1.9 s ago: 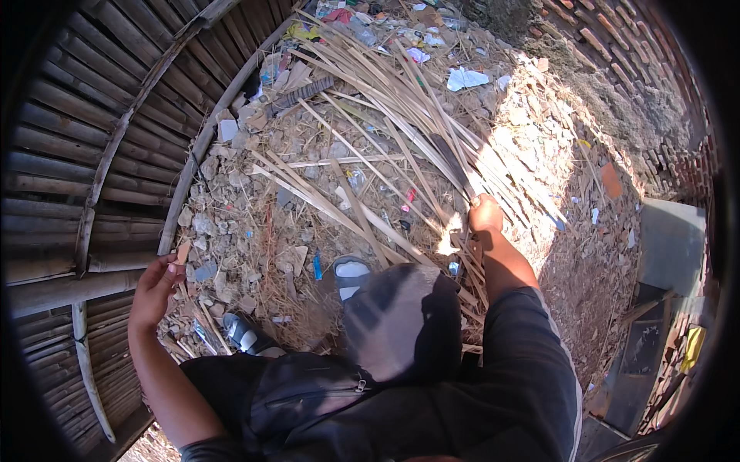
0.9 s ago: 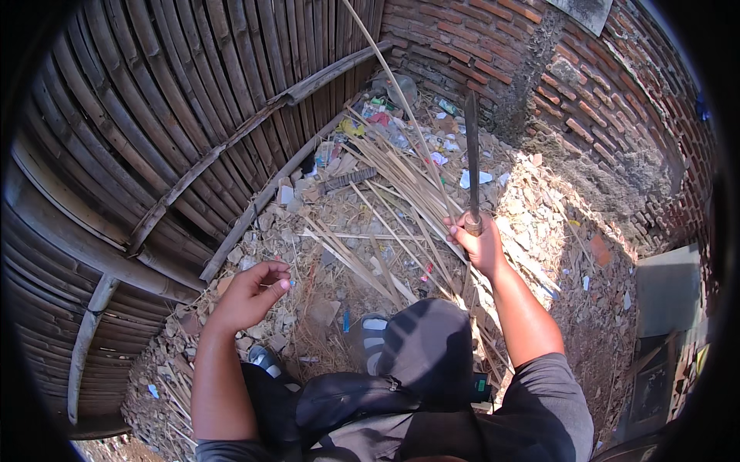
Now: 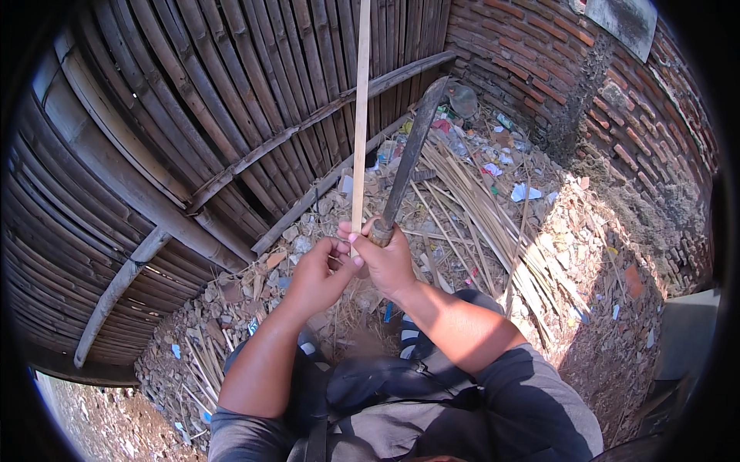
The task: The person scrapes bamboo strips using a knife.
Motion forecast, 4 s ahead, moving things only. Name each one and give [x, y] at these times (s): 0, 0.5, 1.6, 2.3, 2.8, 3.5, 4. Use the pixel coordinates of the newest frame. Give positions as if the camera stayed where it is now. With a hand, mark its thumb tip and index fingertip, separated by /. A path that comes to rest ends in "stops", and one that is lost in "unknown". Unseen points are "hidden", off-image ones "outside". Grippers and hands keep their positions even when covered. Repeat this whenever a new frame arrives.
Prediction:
long dark machete knife: [410, 156] [401, 144] [325, 198] [362, 169] [376, 156] [341, 185] [368, 162]
long pale bamboo strip: [361, 115] [388, 152] [372, 182] [377, 195] [365, 190] [365, 188] [373, 193]
left hand: [358, 260]/[346, 252] [350, 284]/[348, 278] [313, 265]/[291, 272] [317, 275]/[294, 278] [314, 277]/[290, 281] [319, 279]/[298, 283] [325, 282]/[300, 283]
right hand: [351, 237]/[359, 233] [363, 229]/[371, 225] [374, 239]/[381, 223] [384, 231]/[391, 212] [389, 225]/[396, 213] [377, 239]/[381, 223] [391, 223]/[401, 203]

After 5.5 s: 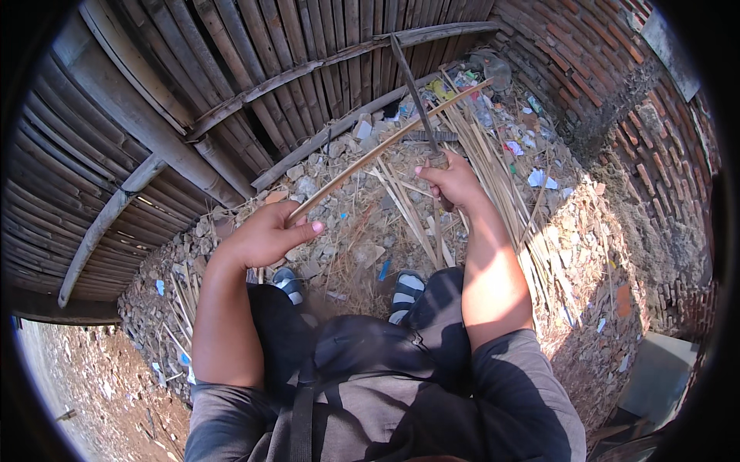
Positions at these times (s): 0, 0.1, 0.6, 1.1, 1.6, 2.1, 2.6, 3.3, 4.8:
long dark machete knife: [419, 104] [409, 105] [414, 101] [417, 103] [407, 102] [361, 123] [339, 149] [411, 105] [340, 136]
long pale bamboo strip: [388, 142] [391, 142] [394, 147] [381, 157] [388, 148] [390, 140] [393, 148] [386, 145] [396, 128]
left hand: [322, 228]/[296, 235] [326, 227]/[299, 233] [327, 231]/[301, 236] [321, 231]/[291, 239] [326, 230]/[297, 236] [325, 230]/[300, 233] [329, 233]/[302, 236] [320, 229]/[294, 230] [343, 236]/[320, 234]
right hand: [411, 175]/[420, 170] [409, 177]/[418, 171] [411, 176]/[422, 164] [414, 176]/[423, 165] [411, 178]/[421, 167] [392, 196]/[396, 175] [391, 199]/[396, 179] [411, 179]/[423, 166] [386, 192]/[392, 176]

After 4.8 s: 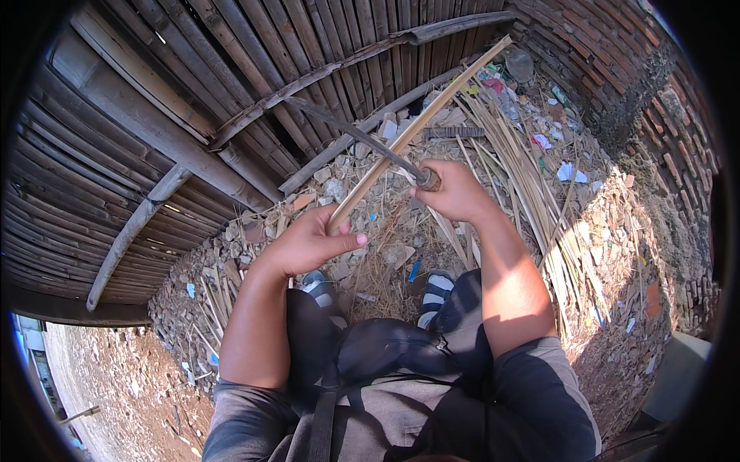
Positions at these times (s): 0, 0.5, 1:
long dark machete knife: [361, 137] [391, 108] [413, 102]
right hand: [411, 193]/[416, 176] [422, 178]/[427, 160] [426, 175]/[435, 158]

